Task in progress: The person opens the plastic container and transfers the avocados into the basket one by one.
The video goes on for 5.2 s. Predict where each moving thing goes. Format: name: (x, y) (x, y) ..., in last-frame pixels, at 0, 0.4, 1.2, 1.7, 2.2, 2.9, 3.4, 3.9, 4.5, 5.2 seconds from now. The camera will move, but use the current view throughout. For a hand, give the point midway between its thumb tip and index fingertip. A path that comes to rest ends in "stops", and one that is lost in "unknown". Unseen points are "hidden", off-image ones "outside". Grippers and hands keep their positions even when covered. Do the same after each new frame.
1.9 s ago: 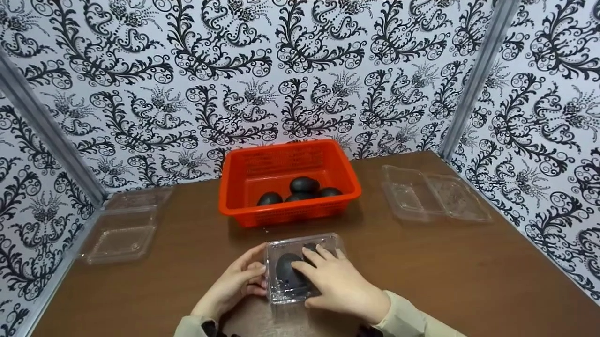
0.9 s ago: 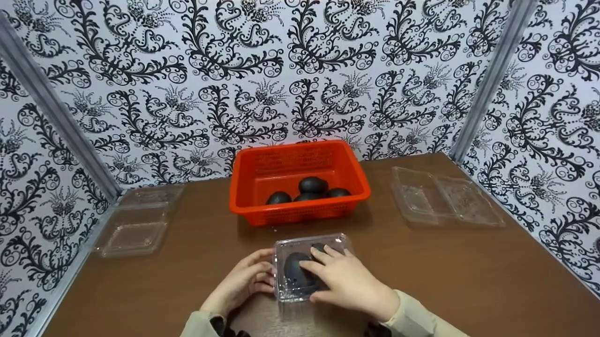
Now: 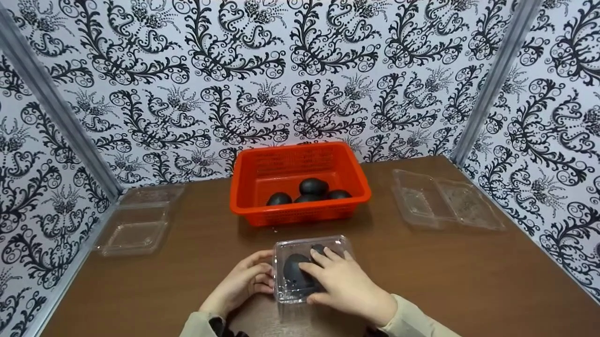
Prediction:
left hand: (276, 264) (276, 265) (275, 278) (277, 284) (277, 283) (274, 288) stops
right hand: (305, 285) (303, 282) (299, 283) (297, 283) (297, 279) (295, 279) (296, 278) (295, 276) (295, 269) (294, 265)

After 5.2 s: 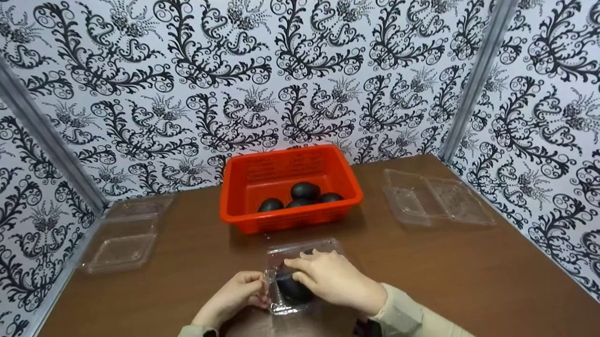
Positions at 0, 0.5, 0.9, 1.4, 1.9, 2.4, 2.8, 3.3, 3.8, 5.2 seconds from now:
clear plastic clamshell container: (306, 275) (304, 277) (303, 277) (301, 271) (302, 265) (308, 260) (309, 260) (311, 262) (315, 263) (313, 269)
dark avocado: (320, 270) (320, 270) (320, 270) (320, 270) (318, 278) (318, 280) (318, 283) (319, 286) (321, 288) (290, 290)
dark avocado: (292, 286) (292, 286) (292, 286) (292, 286) (287, 279) (289, 275) (290, 276) (290, 279) (292, 279) (279, 266)
left hand: (267, 294) (265, 295) (260, 294) (259, 288) (261, 277) (265, 265) (257, 265) (267, 283) (284, 300) (253, 277)
right hand: (289, 272) (292, 272) (294, 262) (299, 245) (308, 231) (321, 222) (329, 215) (332, 214) (339, 215) (368, 265)

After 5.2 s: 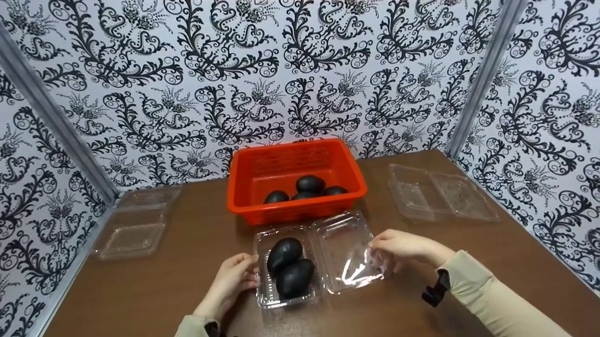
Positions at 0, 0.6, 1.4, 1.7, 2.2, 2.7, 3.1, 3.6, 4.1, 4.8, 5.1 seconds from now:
right hand: (371, 256) (374, 265) (374, 266) (372, 258) (302, 269) (289, 278) (286, 280) (285, 284) (286, 281) (288, 279) (290, 277)

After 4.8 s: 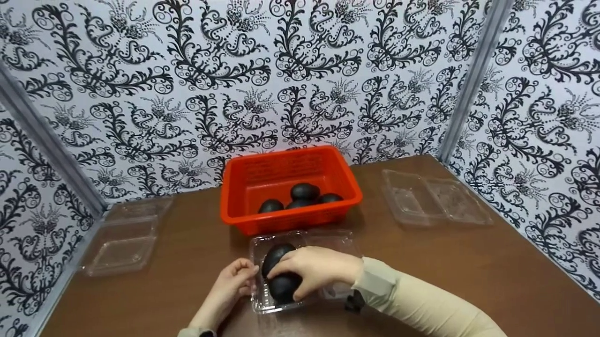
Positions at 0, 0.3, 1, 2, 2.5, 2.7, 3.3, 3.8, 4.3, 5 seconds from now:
dark avocado: (285, 286) (287, 283) (289, 279) (295, 268) (299, 259) (300, 256) (305, 243) (308, 233) (308, 223) (300, 207)
right hand: (285, 291) (287, 289) (287, 284) (292, 272) (297, 261) (297, 259) (302, 246) (306, 236) (305, 225) (297, 210)

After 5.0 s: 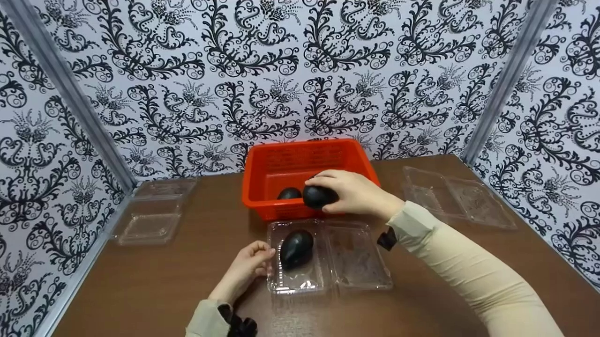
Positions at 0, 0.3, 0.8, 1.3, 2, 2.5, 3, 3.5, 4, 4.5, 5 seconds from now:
dark avocado: (320, 196) (316, 191) (311, 179) (301, 172) (294, 165) (295, 166) (291, 172) (296, 178) (296, 183) stops
right hand: (316, 198) (313, 193) (307, 181) (298, 173) (292, 167) (293, 169) (292, 175) (296, 181) (296, 186) stops

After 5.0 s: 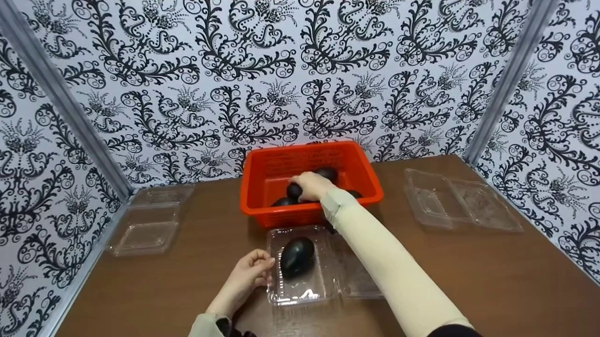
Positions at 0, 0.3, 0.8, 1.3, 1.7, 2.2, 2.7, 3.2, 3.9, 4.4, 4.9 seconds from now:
right hand: (295, 194) (296, 194) (297, 197) (296, 196) (297, 192) (298, 185) (296, 195) (288, 242) (293, 271) (294, 267) (292, 266)

